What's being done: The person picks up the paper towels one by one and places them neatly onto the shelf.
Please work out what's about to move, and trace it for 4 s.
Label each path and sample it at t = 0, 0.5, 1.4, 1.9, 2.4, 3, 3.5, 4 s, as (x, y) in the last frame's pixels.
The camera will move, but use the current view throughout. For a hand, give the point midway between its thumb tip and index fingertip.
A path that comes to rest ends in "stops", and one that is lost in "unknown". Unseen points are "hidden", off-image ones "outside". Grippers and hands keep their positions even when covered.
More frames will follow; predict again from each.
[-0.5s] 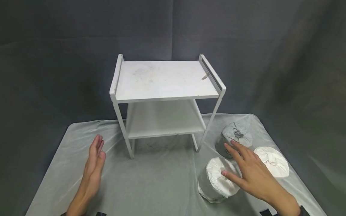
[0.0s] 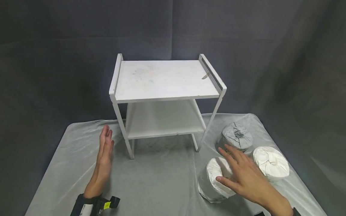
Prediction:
large white wrapped paper roll: (218, 180) (218, 180) (218, 180) (218, 180) (218, 180) (217, 180) (221, 172) (223, 162)
left hand: (113, 129) (120, 123) (122, 119) stops
right hand: (215, 160) (212, 164) (207, 173) (209, 174) (211, 174) (210, 173) (215, 165) (217, 156)

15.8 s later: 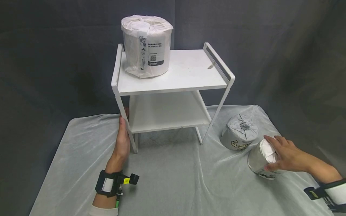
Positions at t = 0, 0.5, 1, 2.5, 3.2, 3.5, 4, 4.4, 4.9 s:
large white wrapped paper roll: (270, 158) (270, 159) (270, 158) (283, 144) (289, 129) (292, 117) (294, 100) (293, 81) (280, 58)
right hand: (261, 150) (259, 150) (260, 150) (270, 135) (276, 120) (278, 108) (278, 89) (279, 72) (266, 50)

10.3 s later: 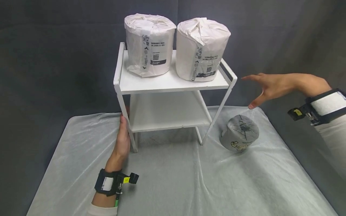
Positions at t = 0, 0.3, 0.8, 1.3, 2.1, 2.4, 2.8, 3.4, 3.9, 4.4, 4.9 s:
small gray wrapped paper roll: (240, 133) (240, 133) (240, 133) (239, 133) (241, 135) (244, 138) (244, 147) (224, 153) (198, 129) (187, 118) (184, 110)
right hand: (241, 92) (240, 102) (236, 116) (230, 128) (232, 130) (234, 133) (231, 141) (214, 145) (193, 124) (183, 110) (178, 99)

